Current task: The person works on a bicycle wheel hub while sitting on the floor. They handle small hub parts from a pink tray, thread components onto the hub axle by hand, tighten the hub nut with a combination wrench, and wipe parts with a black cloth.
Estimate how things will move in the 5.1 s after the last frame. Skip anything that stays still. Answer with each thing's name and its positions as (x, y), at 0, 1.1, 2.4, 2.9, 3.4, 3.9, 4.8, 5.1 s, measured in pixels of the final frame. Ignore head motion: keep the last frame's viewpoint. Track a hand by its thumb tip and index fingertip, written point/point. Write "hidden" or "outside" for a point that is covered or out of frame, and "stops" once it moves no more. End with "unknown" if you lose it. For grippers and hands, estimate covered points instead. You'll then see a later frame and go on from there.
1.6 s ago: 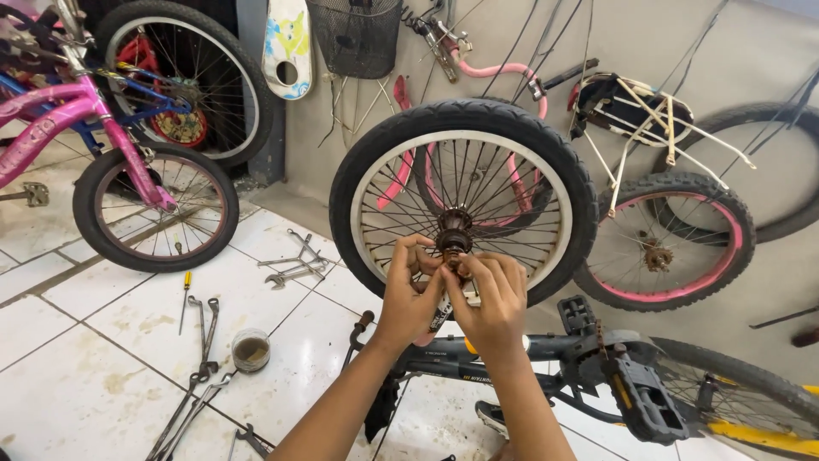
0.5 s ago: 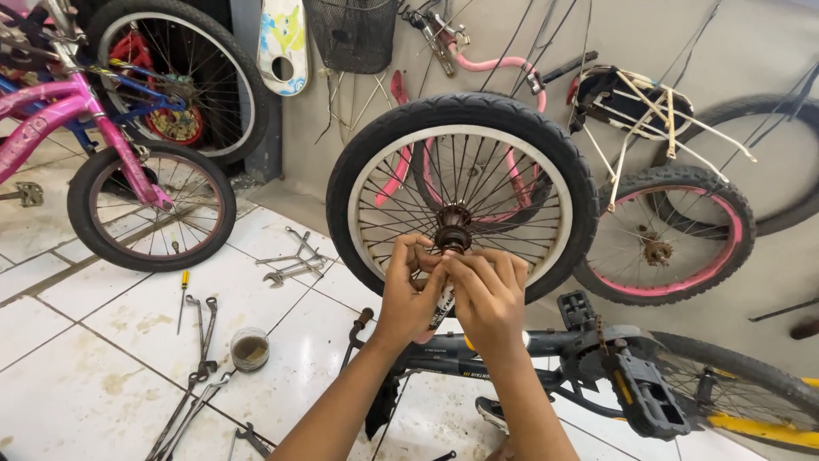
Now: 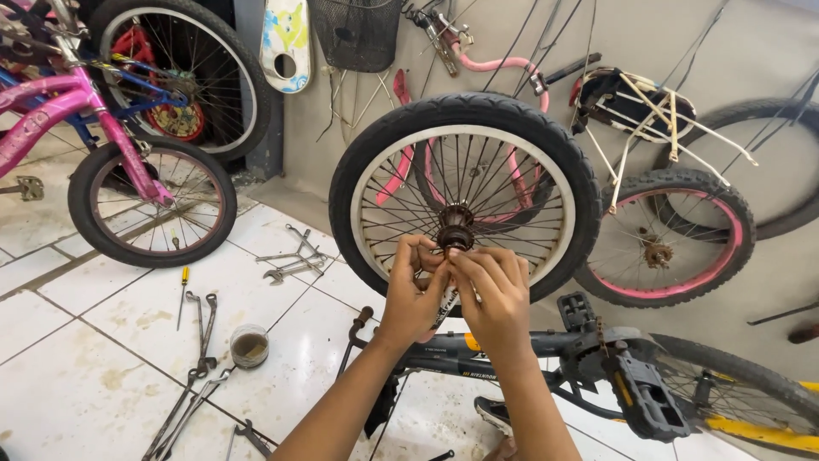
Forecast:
right hand: (453, 269)/(454, 253) (451, 272)/(452, 249) (452, 273)/(472, 254) (451, 277)/(468, 267) (451, 275)/(469, 261) stops

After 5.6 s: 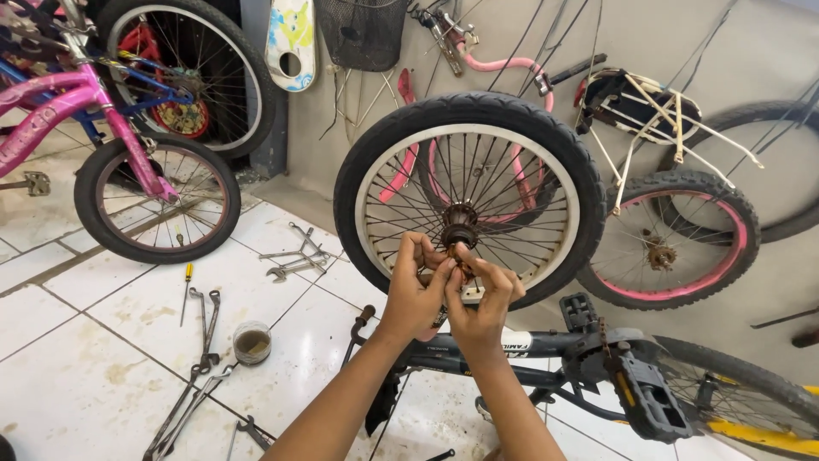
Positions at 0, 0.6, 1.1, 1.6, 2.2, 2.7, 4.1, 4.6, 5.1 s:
right hand: (452, 274)/(473, 261) (451, 272)/(466, 253) (454, 271)/(467, 260) (463, 263)/(460, 245) (473, 276)/(462, 267) (465, 276)/(439, 253) (472, 268)/(458, 249) (467, 274)/(459, 263) (467, 275)/(454, 258)

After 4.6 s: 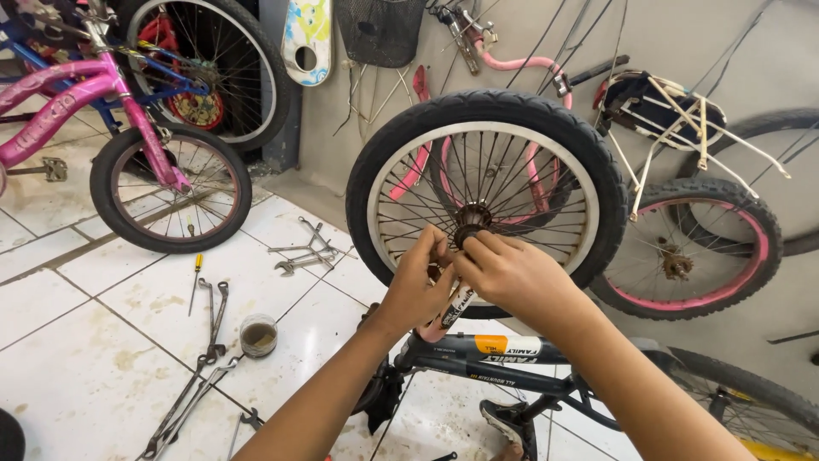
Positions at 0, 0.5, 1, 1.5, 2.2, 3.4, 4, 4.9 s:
left hand: (457, 265)/(442, 256) (460, 262)/(446, 257) (462, 261)/(449, 258) (463, 261)/(448, 262) (460, 267)/(469, 240) outside/(326, 426) (244, 359)/(250, 338) (249, 314)/(249, 295)
right hand: (479, 274)/(472, 264) (479, 276)/(467, 258) (462, 277)/(465, 254) (465, 276)/(466, 255) (470, 271)/(473, 256) outside/(330, 425) (286, 387)/(288, 367) (331, 255)/(337, 242)

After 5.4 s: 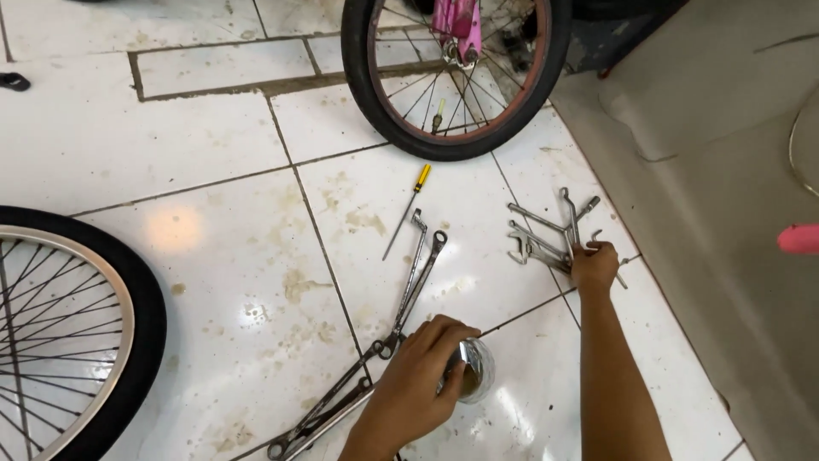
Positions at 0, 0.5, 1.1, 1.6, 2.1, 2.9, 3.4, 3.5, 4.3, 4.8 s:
silver ring wrench: (573, 227) (561, 246) outside hidden hidden hidden hidden hidden hidden hidden
left hand: (460, 366)/(475, 337) (463, 364)/(480, 335) outside unknown
right hand: (575, 244)/(586, 247) (565, 269)/(567, 265) outside unknown

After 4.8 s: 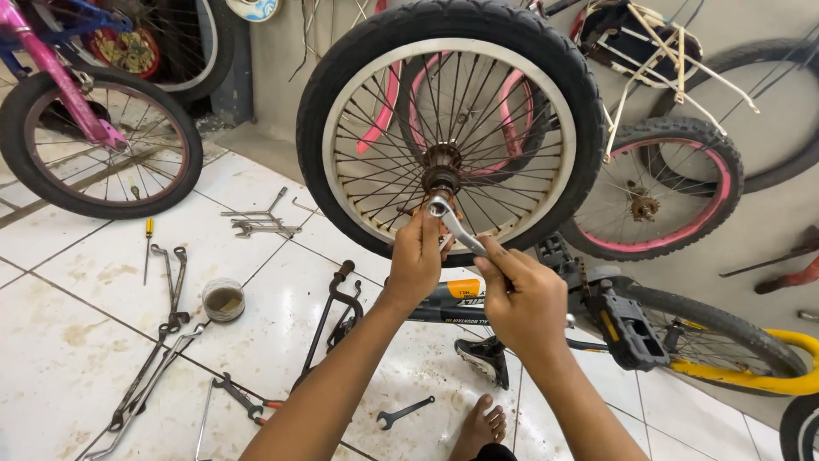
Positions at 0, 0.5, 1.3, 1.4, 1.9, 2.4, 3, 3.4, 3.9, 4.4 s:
silver ring wrench: (481, 248) (540, 234) (543, 216) (542, 215) (532, 227) (476, 251) (532, 244) (530, 232) (516, 242) (493, 257)
right hand: (481, 258)/(482, 234) (506, 235)/(500, 216) (512, 225)/(501, 213) (493, 221)/(493, 214) (482, 223)/(470, 213) (460, 232)/(464, 221) (475, 227)/(481, 218) (479, 222)/(476, 212) (474, 226)/(479, 229) (463, 231)/(466, 240)

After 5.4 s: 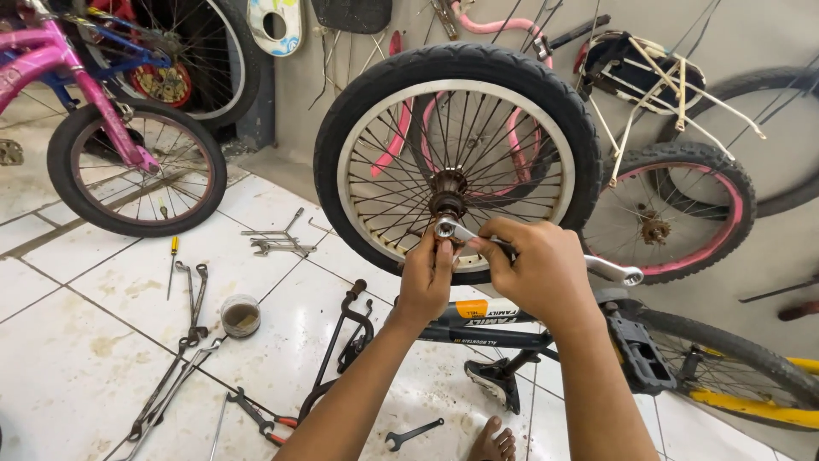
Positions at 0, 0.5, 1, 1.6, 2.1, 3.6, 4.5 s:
silver ring wrench: (535, 252) (539, 241) (532, 250) (516, 264) (534, 265) (546, 195) (551, 195)
left hand: (449, 242)/(462, 238) (449, 243)/(462, 241) (450, 241)/(460, 244) (453, 242)/(462, 241) (451, 241)/(460, 237) (445, 232)/(461, 253) (463, 252)/(430, 210)
right hand: (476, 241)/(482, 235) (489, 237)/(485, 230) (478, 238)/(490, 245) (471, 238)/(480, 252) (472, 249)/(489, 257) (486, 190)/(525, 177) (709, 152)/(608, 197)

